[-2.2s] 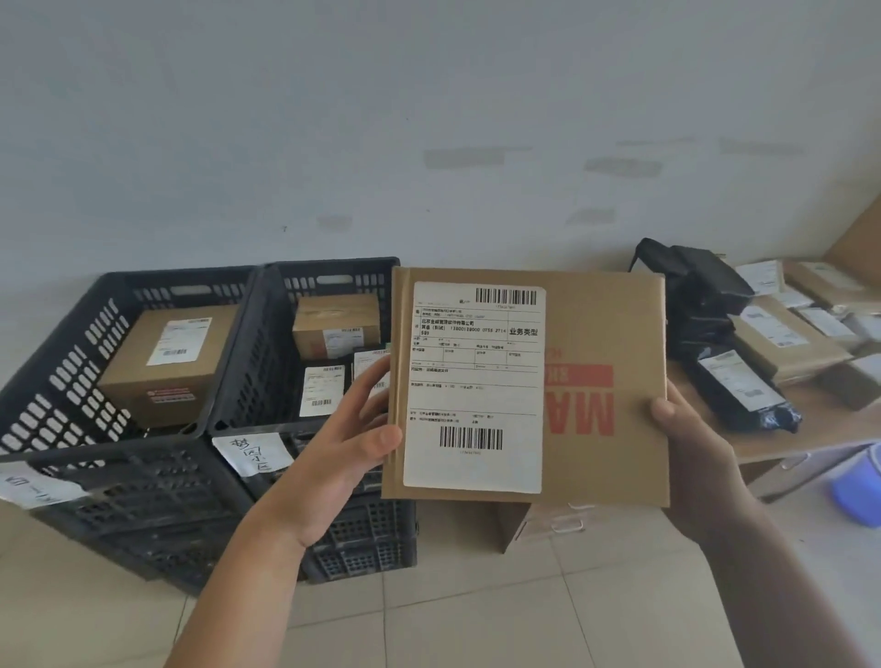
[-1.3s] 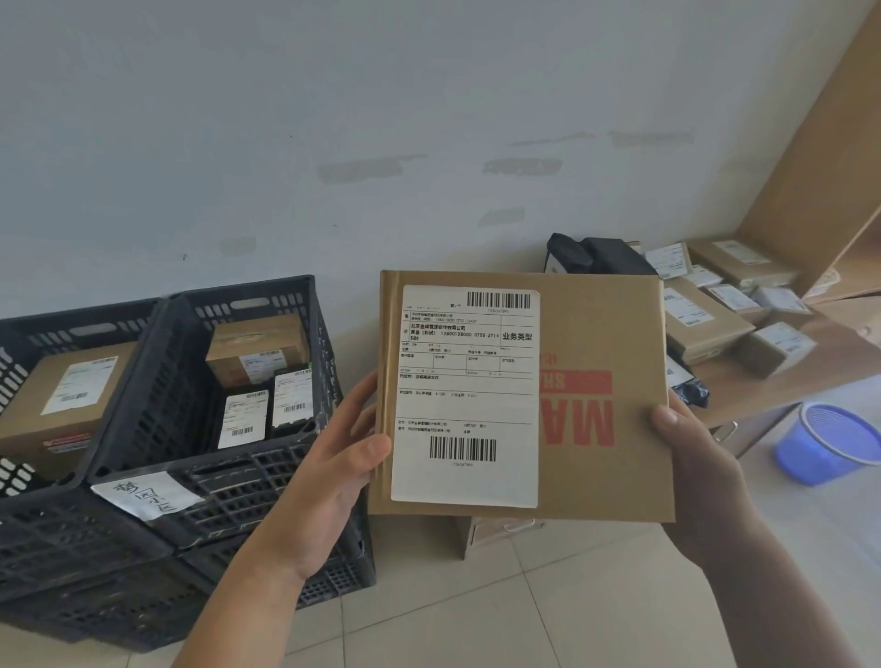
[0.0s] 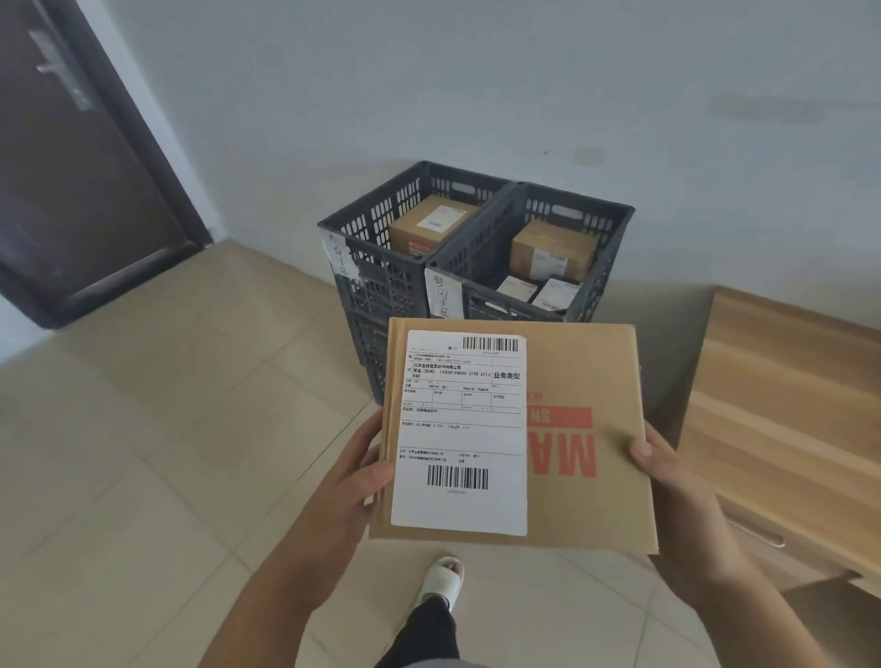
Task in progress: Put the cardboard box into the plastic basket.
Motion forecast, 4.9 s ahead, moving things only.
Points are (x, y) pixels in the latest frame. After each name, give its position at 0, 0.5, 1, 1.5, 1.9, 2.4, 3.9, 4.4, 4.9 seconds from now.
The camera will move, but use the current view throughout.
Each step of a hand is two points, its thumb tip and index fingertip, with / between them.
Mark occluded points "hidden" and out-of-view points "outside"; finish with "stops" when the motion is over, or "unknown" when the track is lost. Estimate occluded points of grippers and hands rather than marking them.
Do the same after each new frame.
cardboard box with red lettering: (513, 434) (465, 460) (354, 399) (271, 344) (319, 290) (373, 200) (410, 265) (406, 257) (400, 256)
left hand: (404, 470)/(409, 413) (342, 528)/(353, 442) (217, 434)/(258, 390) (140, 334)/(197, 310) (220, 246)/(266, 262) (313, 185)/(329, 183) (387, 245)/(390, 240) (384, 240)/(382, 231) (423, 194)/(430, 196)
right hand: (622, 448)/(575, 411) (562, 474)/(523, 432) (417, 387)/(393, 374) (321, 329)/(314, 319) (387, 254)/(368, 271) (407, 191)/(415, 188) (422, 249)/(431, 249) (421, 239)/(445, 242) (432, 215)/(438, 214)

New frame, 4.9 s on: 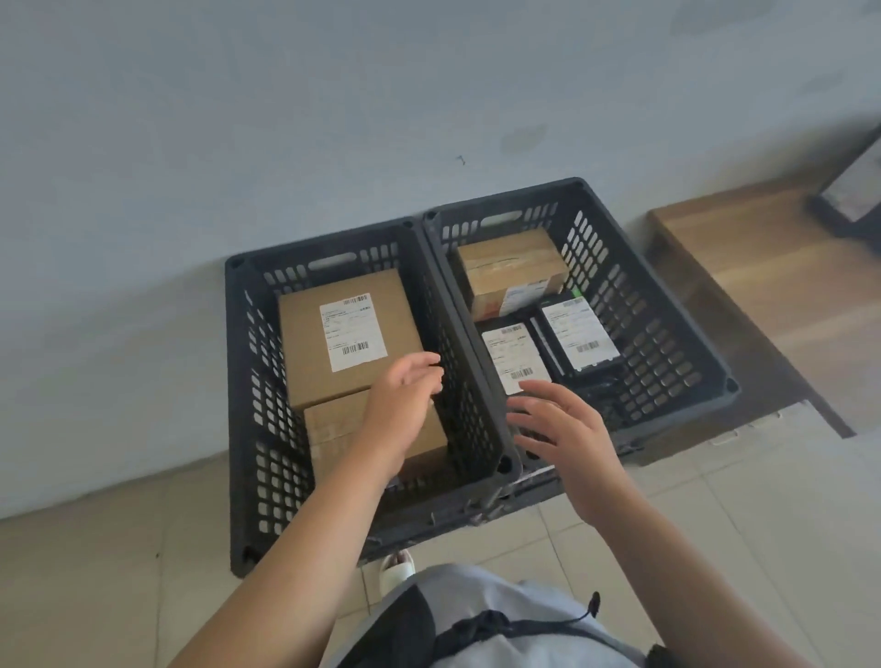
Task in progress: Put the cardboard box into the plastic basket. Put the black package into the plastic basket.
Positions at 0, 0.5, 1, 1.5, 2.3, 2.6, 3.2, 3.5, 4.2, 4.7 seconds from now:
black plastic package with white label: hidden (880, 172) (880, 172) (880, 172) (880, 172) (880, 172) outside outside outside outside
left hand: (437, 366)/(443, 357) (742, 446)/(762, 440) outside outside outside outside outside outside outside outside
right hand: (524, 402)/(517, 387) (835, 457)/(816, 438) outside outside outside outside outside outside outside outside

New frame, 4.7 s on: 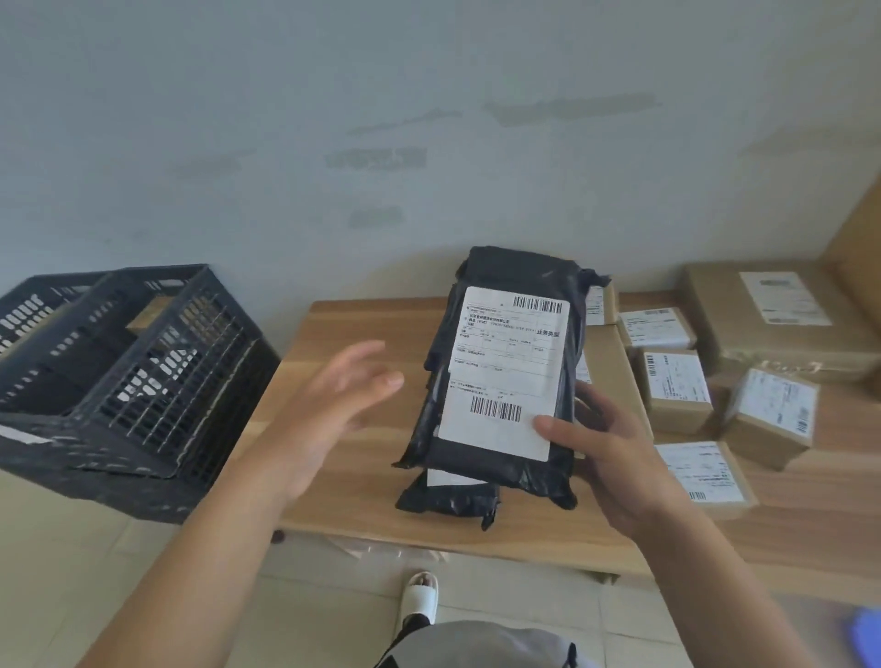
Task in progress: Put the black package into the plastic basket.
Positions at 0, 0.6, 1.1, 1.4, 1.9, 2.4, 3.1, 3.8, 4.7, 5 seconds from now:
black plastic package with white label: (502, 375) (562, 368) (559, 381) (554, 387) (559, 407) (390, 439) outside outside outside outside
left hand: (419, 377)/(396, 335) (488, 462)/(499, 389) (499, 489)/(505, 399) (488, 503)/(498, 409) (493, 523)/(501, 433) (302, 581)/(318, 476) outside outside outside outside
right hand: (536, 422)/(542, 376) (626, 467)/(611, 380) (625, 486)/(614, 392) (627, 500)/(615, 395) (635, 528)/(614, 428) (425, 528)/(419, 447) outside outside outside outside

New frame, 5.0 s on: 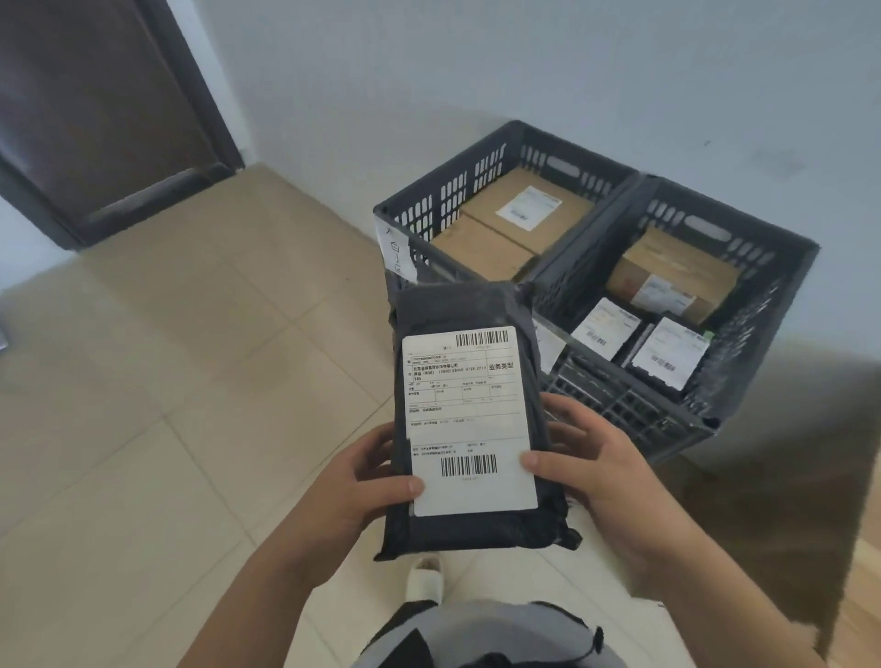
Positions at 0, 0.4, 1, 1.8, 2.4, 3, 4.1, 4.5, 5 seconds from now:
black plastic package with white label: (468, 417) (545, 320) (635, 248) (615, 307) (609, 315) (614, 308) (615, 318) stops
left hand: (425, 492)/(424, 431) (497, 352)/(505, 326) (617, 257)/(608, 256) (587, 265)/(593, 220) (591, 265)/(595, 220) (592, 266)/(593, 221) (600, 262)/(600, 226) (724, 384)/(757, 383) outside
right hand: (524, 461)/(524, 403) (574, 366)/(587, 337) (636, 279)/(625, 295) (597, 325)/(591, 332) (603, 334)/(594, 338) (575, 306)/(620, 301) (644, 337)/(654, 332) (769, 440)/(782, 425) outside

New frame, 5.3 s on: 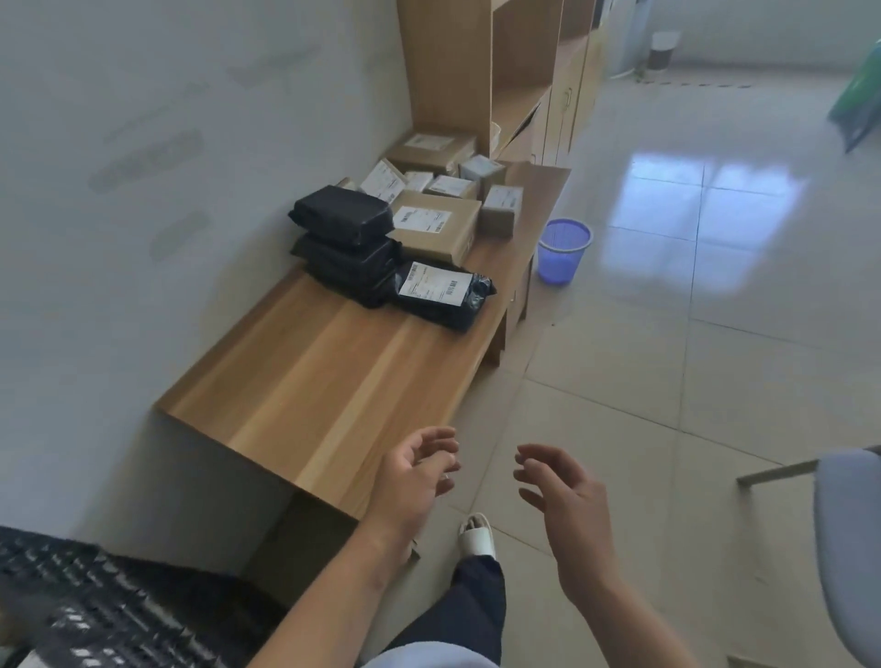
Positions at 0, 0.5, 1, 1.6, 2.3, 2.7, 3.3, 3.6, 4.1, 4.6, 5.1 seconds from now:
crinkled black plastic package with white label: (439, 291) (439, 291) (439, 291) (438, 292) (388, 247) (364, 219) (386, 265) (389, 269) (388, 251) (398, 225) (406, 248)
left hand: (448, 455)/(456, 437) (482, 280)/(487, 269) (439, 286)/(427, 286) (443, 293)/(441, 298) (403, 260)/(374, 265) (374, 274)/(353, 284) (331, 243)/(306, 248) (287, 252)/(295, 243) (393, 253)/(367, 249) (415, 237)/(387, 229) (441, 257)/(396, 261)
right hand: (528, 467)/(516, 457) (521, 282)/(510, 274) (479, 256)/(474, 256) (464, 274)/(455, 281) (402, 214)/(388, 220) (386, 193)/(374, 194) (404, 239)/(386, 237) (407, 244)/(387, 241) (409, 216)/(390, 224) (429, 194)/(406, 203) (440, 217)/(413, 228)

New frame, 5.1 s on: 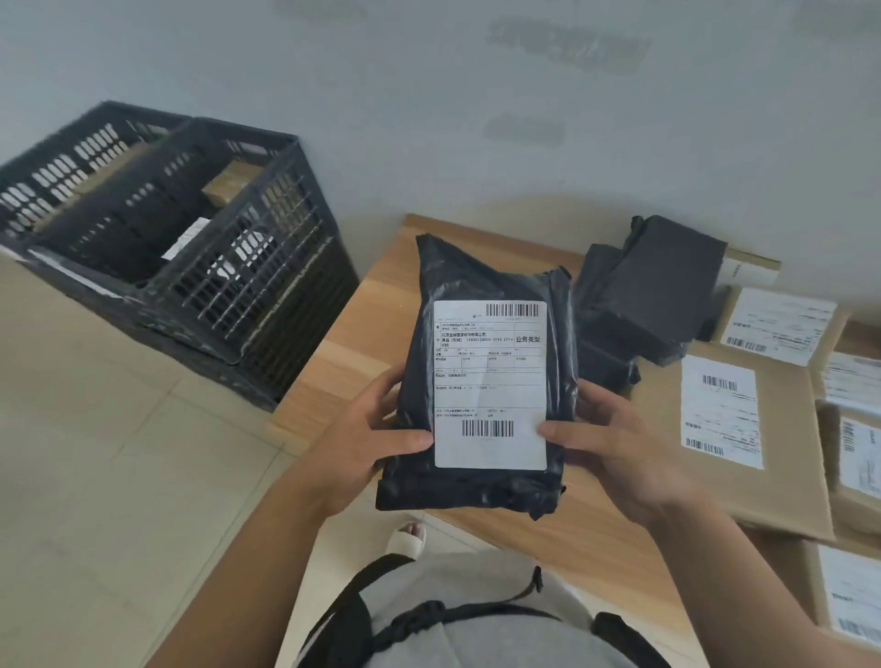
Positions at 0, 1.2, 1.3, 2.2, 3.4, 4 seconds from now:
crinkled black plastic package with white label: (482, 381) (46, 424) (30, 420) (19, 242) (191, 224) (198, 234)
left hand: (441, 438)/(431, 370) outside outside outside (111, 215)/(106, 173) (114, 217)/(109, 177)
right hand: (540, 429)/(531, 387) (111, 447)/(108, 409) (94, 438)/(98, 400) (59, 253)/(65, 244) (192, 238)/(200, 239) (200, 246)/(217, 249)

